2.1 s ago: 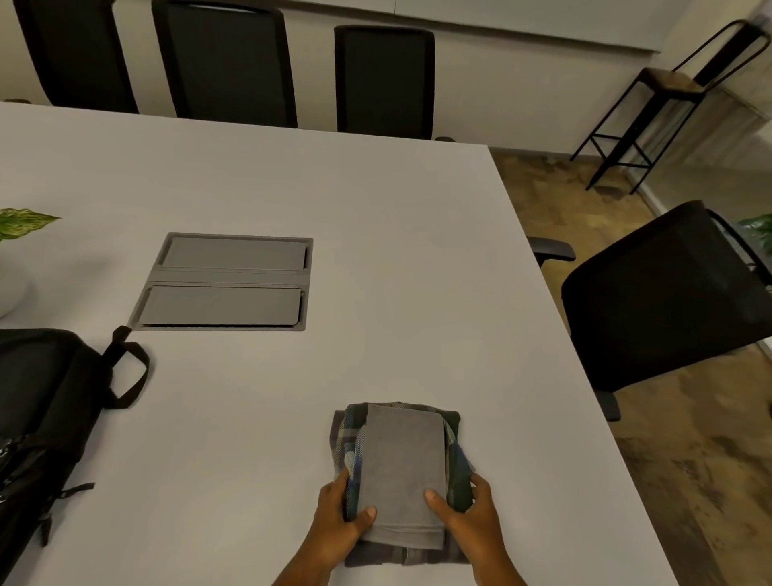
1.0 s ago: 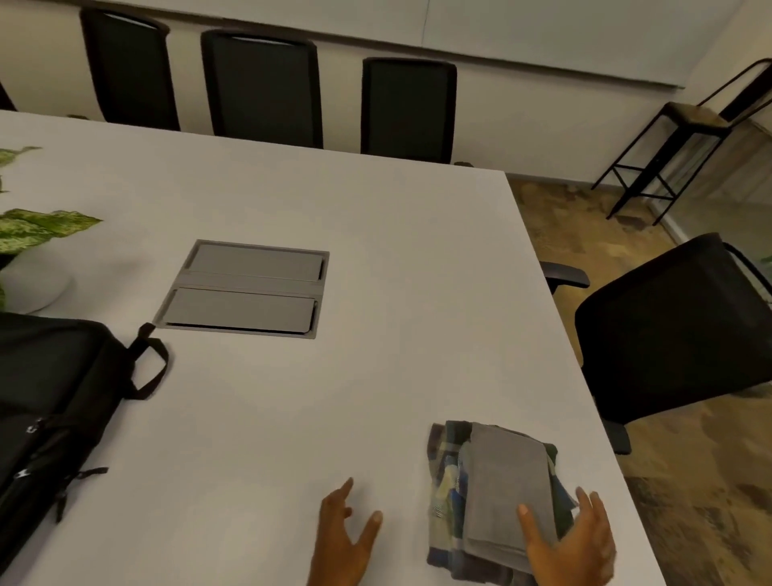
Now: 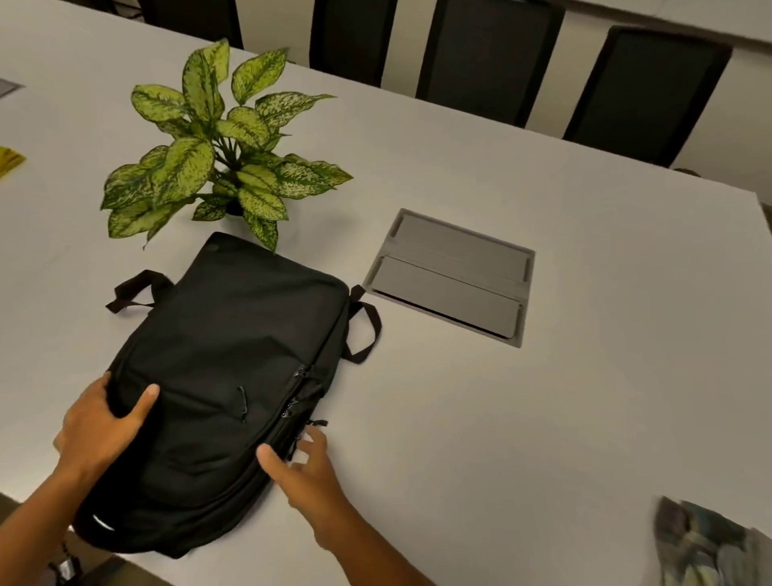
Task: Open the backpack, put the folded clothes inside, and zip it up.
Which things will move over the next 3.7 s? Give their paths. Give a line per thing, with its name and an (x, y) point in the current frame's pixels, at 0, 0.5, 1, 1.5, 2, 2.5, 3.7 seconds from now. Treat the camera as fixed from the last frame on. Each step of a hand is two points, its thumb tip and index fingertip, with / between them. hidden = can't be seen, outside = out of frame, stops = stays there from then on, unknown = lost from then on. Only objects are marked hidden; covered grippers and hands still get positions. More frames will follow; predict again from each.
black backpack: (221, 387) (245, 400) (371, 426) (468, 475) (482, 488) (478, 482) (495, 481)
left hand: (157, 382)/(122, 382) (187, 379)/(169, 367) (322, 434)/(287, 415) (456, 509)/(396, 470) (494, 546)/(419, 501) outside (616, 570)/(617, 570)
right hand: (259, 446)/(298, 425) (286, 450)/(312, 420) (446, 497)/(449, 470) (588, 553)/(582, 529) (637, 541)/(624, 540) (608, 541)/(597, 530) outside

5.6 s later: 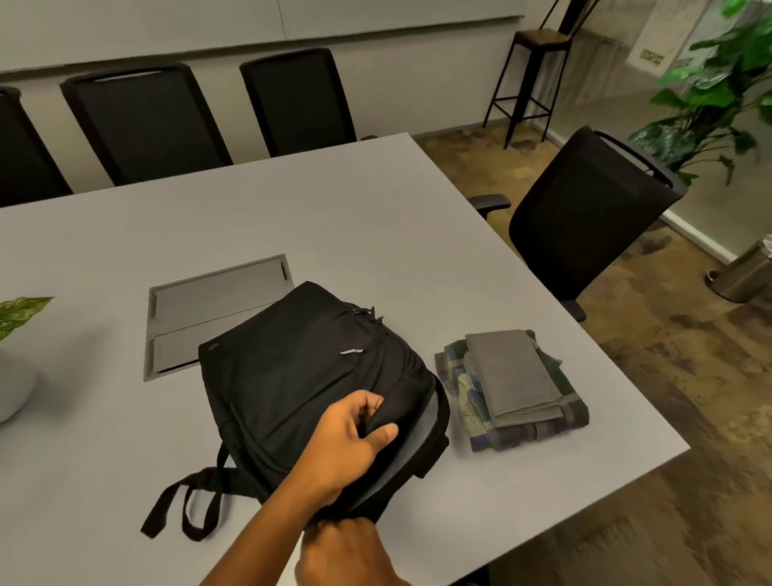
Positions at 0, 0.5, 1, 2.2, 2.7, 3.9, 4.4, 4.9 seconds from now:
folded plaid shirt and grey towel stack: (510, 388) (510, 388) (510, 388) (510, 385) (511, 373) (413, 453) (374, 431) (354, 435)
black backpack: hidden hidden hidden (380, 373) (382, 378) (338, 365) (339, 364) (329, 381)

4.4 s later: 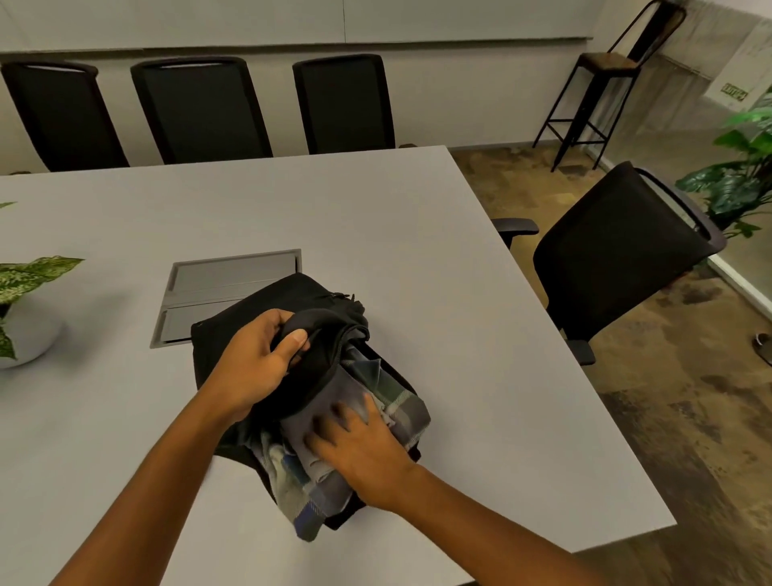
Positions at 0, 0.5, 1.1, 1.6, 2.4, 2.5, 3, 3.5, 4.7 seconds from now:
folded plaid shirt and grey towel stack: (338, 437) (320, 436) hidden hidden hidden hidden hidden hidden hidden
black backpack: (296, 369) (297, 382) (301, 390) (309, 405) (311, 405) (312, 404) (312, 402) (309, 405) (304, 412)
left hand: (302, 331)/(308, 328) (318, 341)/(318, 334) (368, 431)/(362, 421) (259, 513)/(239, 482) (263, 478)/(254, 475) (262, 481)/(252, 476) (295, 538)/(295, 542) (321, 569)/(322, 580) (268, 533)/(277, 545)
right hand: (363, 494)/(320, 438) (328, 444)/(302, 402) (361, 462)/(364, 415) (380, 481)/(385, 456) (346, 524)/(351, 531) (345, 528)/(357, 528) (343, 524)/(348, 513) (307, 559)/(315, 570) (413, 529)/(404, 524)

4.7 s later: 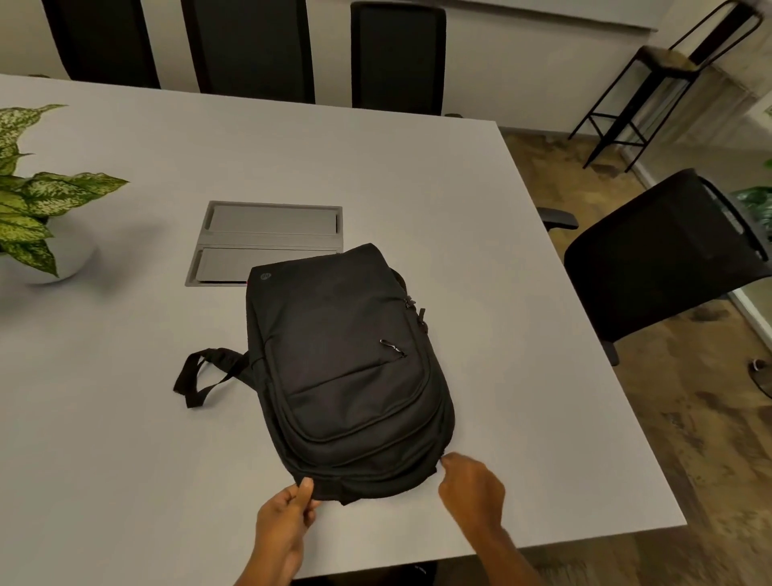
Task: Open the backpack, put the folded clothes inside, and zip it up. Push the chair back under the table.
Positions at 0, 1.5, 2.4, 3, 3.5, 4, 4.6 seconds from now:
black backpack: (350, 372) (351, 375) (349, 377) (271, 374) (142, 381) (41, 401) (10, 376)
left hand: (312, 483)/(319, 495) (402, 567)/(399, 498) (321, 453)/(286, 468) (206, 461)/(193, 465) (21, 474)/(24, 487) outside (46, 401)/outside
right hand: (447, 497)/(444, 492) (455, 394)/(445, 396) (422, 339)/(415, 346) (337, 354)/(343, 361) (211, 364)/(226, 371) (117, 373)/(142, 386) (175, 371)/(201, 343)

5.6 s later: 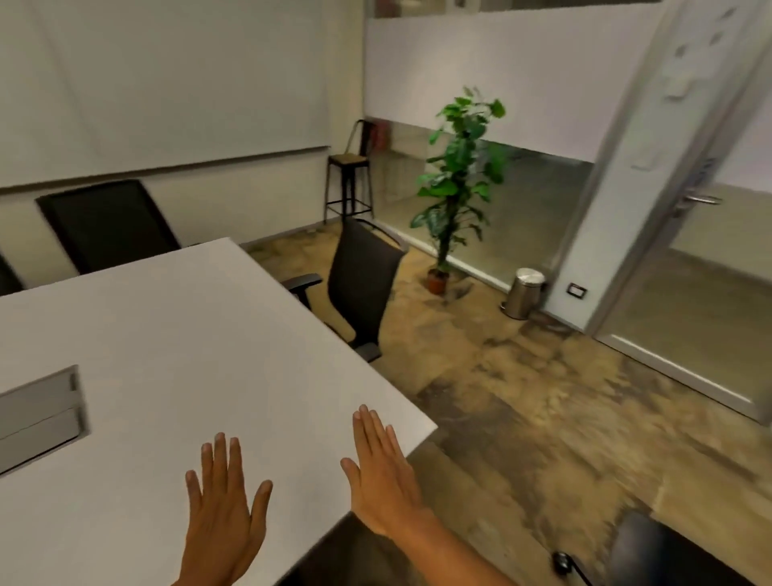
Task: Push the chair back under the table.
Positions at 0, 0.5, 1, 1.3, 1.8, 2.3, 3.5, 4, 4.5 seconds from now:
black mesh office chair: (669, 558) (669, 558) (669, 558) (669, 558) (669, 558) outside outside hidden hidden
left hand: (266, 483)/(234, 447) (458, 468)/(434, 420) (555, 520)/(539, 466) outside/(730, 558) outside outside outside unknown
right hand: (346, 455)/(359, 412) (528, 500)/(548, 462) outside/(721, 574) outside outside outside outside unknown

